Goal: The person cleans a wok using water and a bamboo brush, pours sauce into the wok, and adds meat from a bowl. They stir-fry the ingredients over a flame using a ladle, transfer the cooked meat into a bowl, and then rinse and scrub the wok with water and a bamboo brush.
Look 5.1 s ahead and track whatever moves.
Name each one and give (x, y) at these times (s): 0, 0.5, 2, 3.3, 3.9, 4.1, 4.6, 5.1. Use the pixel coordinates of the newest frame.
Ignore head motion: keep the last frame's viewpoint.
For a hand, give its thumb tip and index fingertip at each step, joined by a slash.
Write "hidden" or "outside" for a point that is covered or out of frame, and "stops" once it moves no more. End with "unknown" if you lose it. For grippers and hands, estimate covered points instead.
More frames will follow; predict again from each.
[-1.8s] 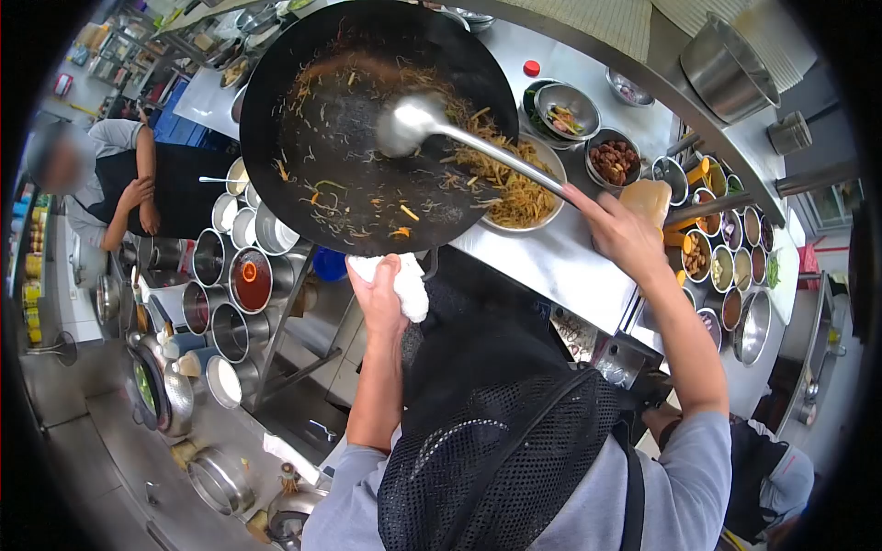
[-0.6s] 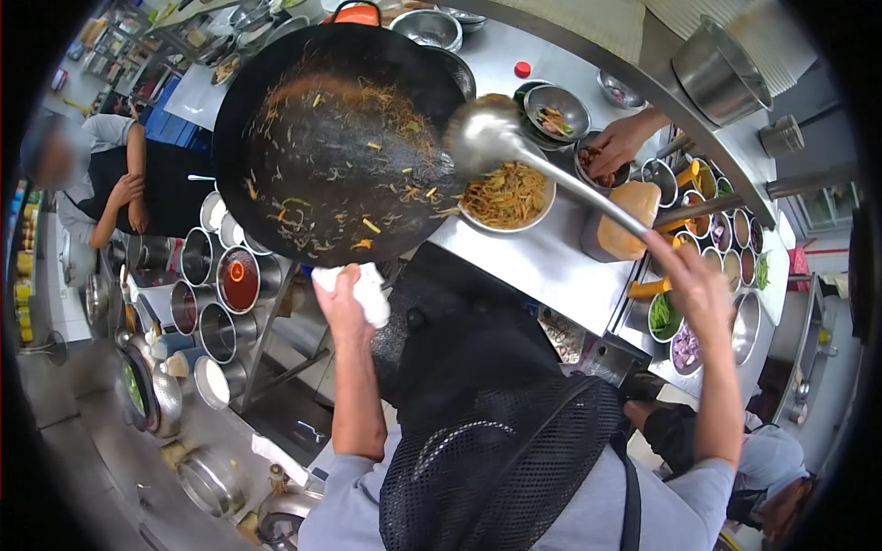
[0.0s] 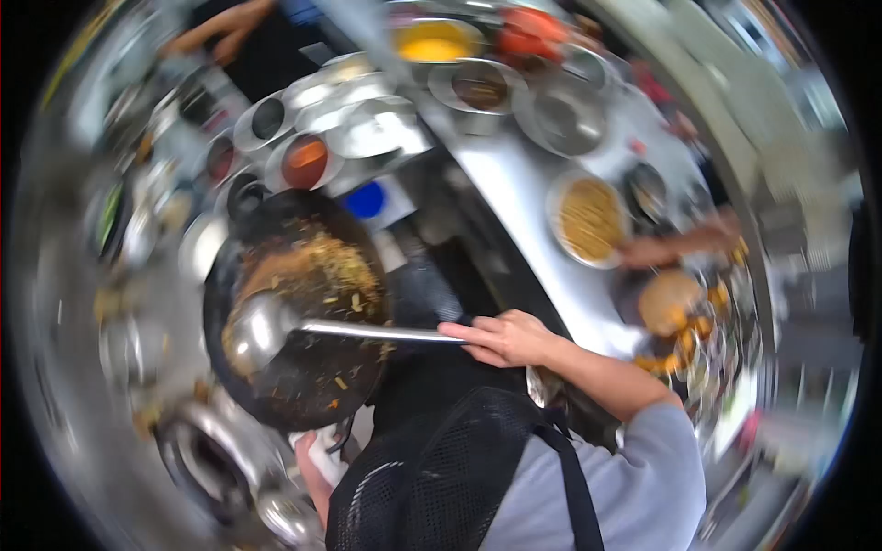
black wok: (298, 309) (212, 453) (212, 471) stops
long steel ladle with wooden handle: (345, 329) (197, 409) (126, 409) (176, 461) (144, 436) (132, 415) (138, 426) (121, 350)
white cloth: (328, 452) (266, 488) (299, 483) stops
perforated steel strainer: hidden (297, 514) (297, 514) (202, 484) (256, 546) (293, 542) (293, 516) (293, 516)
left hand: (307, 428)/(319, 419) (251, 487)/(253, 483) (307, 499)/(310, 522) (212, 482)/(217, 486) (263, 523)/(265, 538) (302, 516)/(308, 523) (313, 513)/(317, 525) (216, 452)/(212, 456)
right hand: (472, 350)/(444, 325) (251, 407)/(230, 392) (138, 386)/(129, 389) (180, 424)/(172, 437) (156, 410)/(149, 412) (141, 403)/(134, 403) (142, 420)/(144, 420) (133, 346)/(126, 342)

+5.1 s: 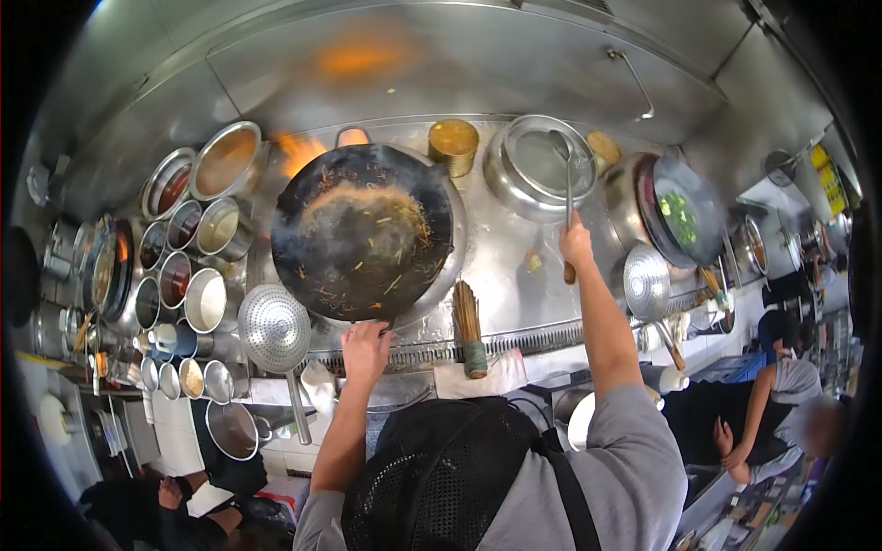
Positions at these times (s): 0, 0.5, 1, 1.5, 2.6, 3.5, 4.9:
long steel ladle with wooden handle: (569, 196) (552, 230) (543, 223) (573, 205) (258, 299) (227, 303) (260, 296)
bamboo wok brush: (469, 329) (469, 329) (469, 329) (469, 329) (469, 323) (378, 261) (364, 208)
left hand: (391, 337)/(386, 324) (372, 286)/(369, 280) (369, 253)/(364, 249) (397, 327)/(389, 319) (207, 330)/(197, 317) (229, 331)/(218, 322) (225, 337)/(223, 332)
right hand: (564, 227)/(573, 212) (586, 265)/(577, 253) (559, 277)/(566, 245) (582, 223)/(579, 220) (467, 355)/(475, 322) (385, 278)/(378, 248) (379, 243)/(375, 208)

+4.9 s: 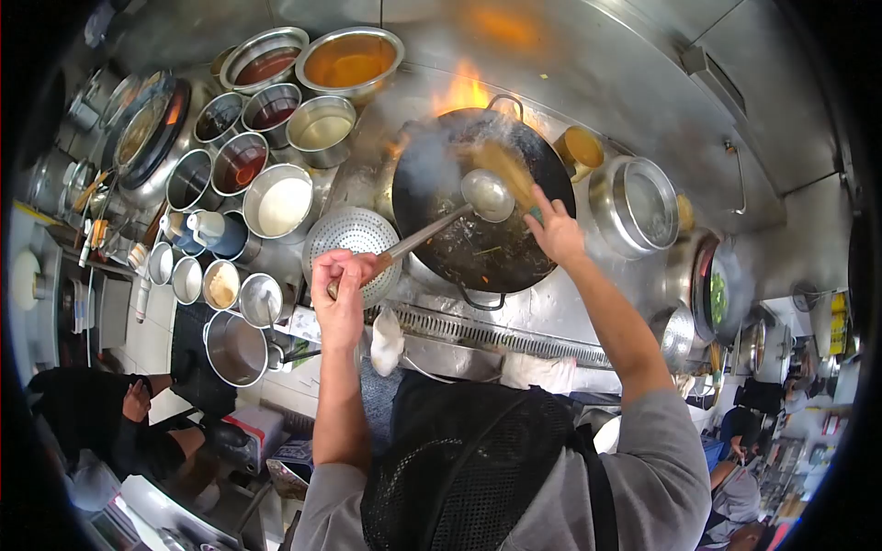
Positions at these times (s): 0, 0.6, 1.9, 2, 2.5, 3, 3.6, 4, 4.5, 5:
long steel ladle with wooden handle: (427, 231) (456, 236) (488, 230) (491, 226) (502, 217) (525, 256) (595, 249) (593, 317) (567, 317) (567, 317)
bamboo wok brush: (514, 179) (465, 261) (666, 114) (630, 157) (612, 218) (709, 178) (693, 279) (674, 305) (575, 264) (470, 212)
left hand: (354, 263)/(348, 255) (413, 317)/(423, 324) (402, 319)/(399, 300) (404, 317)/(401, 297) (419, 317)/(415, 293) (448, 357)/(446, 330) (546, 378)/(552, 345) (546, 395)/(543, 369) (520, 395)/(508, 396) (392, 354)/(366, 333)
right hand: (530, 222)/(538, 187) (505, 296)/(492, 256) (668, 176)/(678, 132) (654, 201)/(661, 155) (641, 259)/(645, 219) (696, 225)/(725, 201) (706, 320)/(714, 284) (681, 336)/(693, 309) (600, 303)/(608, 273) (489, 246)/(498, 220)

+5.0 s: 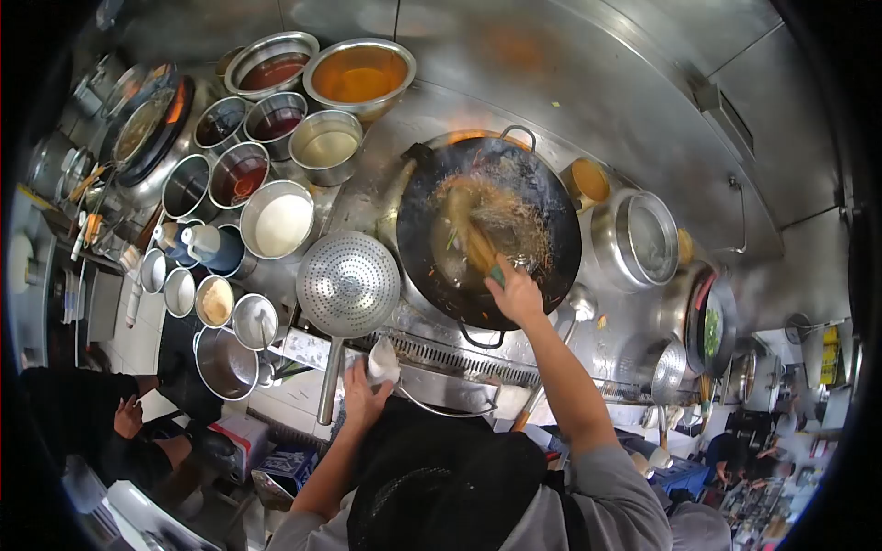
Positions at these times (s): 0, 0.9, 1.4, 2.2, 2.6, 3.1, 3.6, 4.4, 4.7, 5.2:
white cloth: (383, 362) (396, 352) (406, 365) (468, 343) (464, 350) (478, 342) stops
bamboo wok brush: (475, 245) (554, 274) (453, 268) (462, 200) (487, 287) (494, 259) (467, 219) (529, 283) (488, 207) (559, 257)
left hand: (387, 383)/(362, 361) (391, 350)/(394, 329) (401, 360)/(404, 343) (480, 329)/(463, 320) (452, 328)/(467, 333) (482, 329)/(467, 322) (477, 331)/(473, 323) stops
right hand: (492, 282)/(503, 255) (571, 306)/(571, 276) (468, 303)/(477, 277) (455, 212)/(459, 217) (513, 320)/(513, 293) (507, 298)/(515, 266) (473, 256)/(487, 232) (546, 313)/(547, 283) (491, 238)/(501, 219) (567, 284)/(571, 259)

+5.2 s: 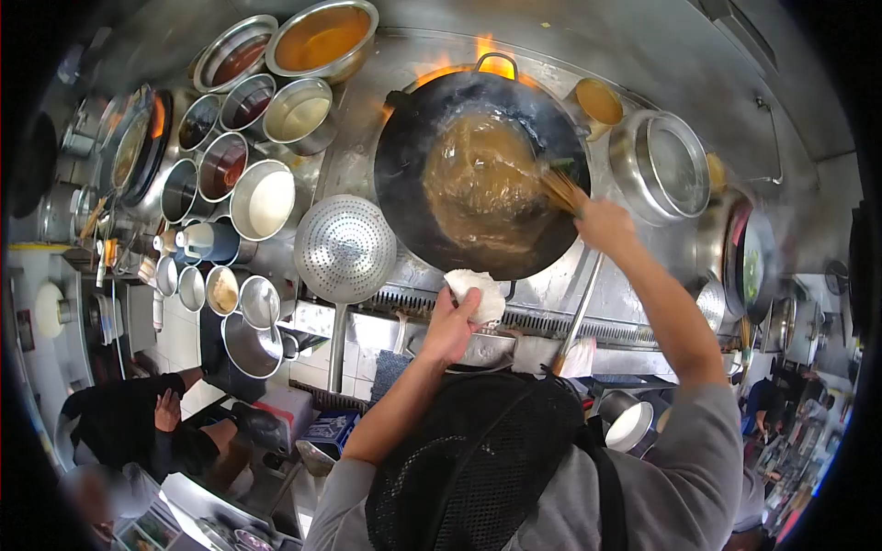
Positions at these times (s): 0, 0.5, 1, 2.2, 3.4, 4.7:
black wok: (482, 176) (480, 175) (486, 176) (489, 175) (493, 184) (500, 171)
white cloth: (477, 295) (475, 292) (473, 292) (476, 291) (478, 317) (463, 286)
bamboo wok brush: (565, 191) (554, 205) (439, 216) (448, 219) (555, 263) (628, 197)
left hand: (473, 289)/(473, 278) (473, 291)/(470, 277) (474, 290)/(470, 278) (478, 288)/(474, 278) (495, 313)/(481, 289) (476, 279)/(468, 262)
right hand: (577, 221)/(579, 192) (578, 241)/(577, 205) (472, 257)/(470, 222) (478, 256)/(478, 221) (573, 332)/(575, 301) (619, 258)/(650, 240)

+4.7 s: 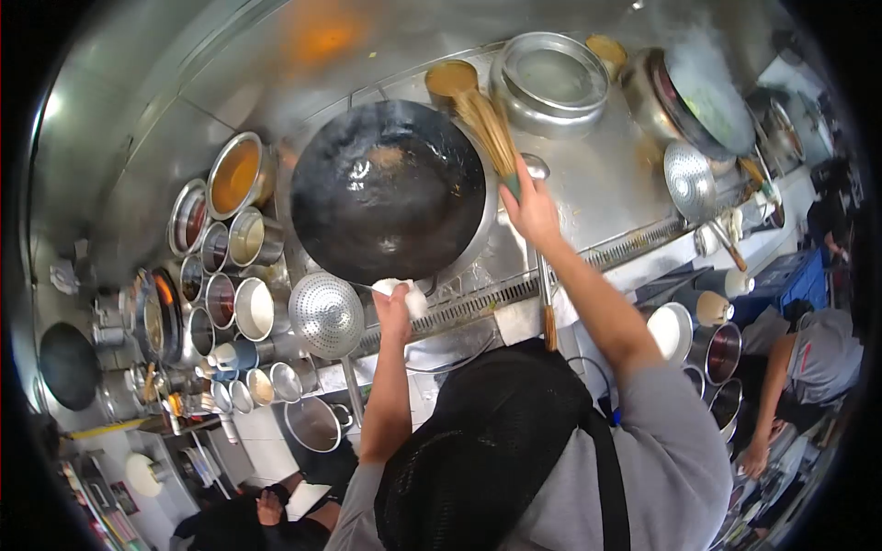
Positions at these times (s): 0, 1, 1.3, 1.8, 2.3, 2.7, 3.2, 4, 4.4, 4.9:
long steel ladle with wooden handle: (543, 264) (554, 233) (585, 166) (580, 123) (579, 108) (551, 156) (542, 238) stops
white cloth: (404, 295) (374, 363) stops
bamboo wok brush: (491, 138) (511, 281) stops
left hand: (404, 284)/(395, 275) (382, 372)/(365, 356) (375, 356)/(335, 344) (561, 136)/(546, 117) (588, 108)/(572, 106) (567, 196)/(556, 181) (487, 336)/(477, 337) (475, 353)/(465, 362) stops
right hand: (505, 192)/(521, 157) (556, 264)/(571, 245) (580, 194)/(593, 179) (578, 136)/(573, 139) (583, 146)/(586, 145) (572, 204)/(578, 182) (584, 287)/(584, 281) (621, 292)/(621, 288) (625, 286)/(625, 282) (629, 289)/(628, 286)

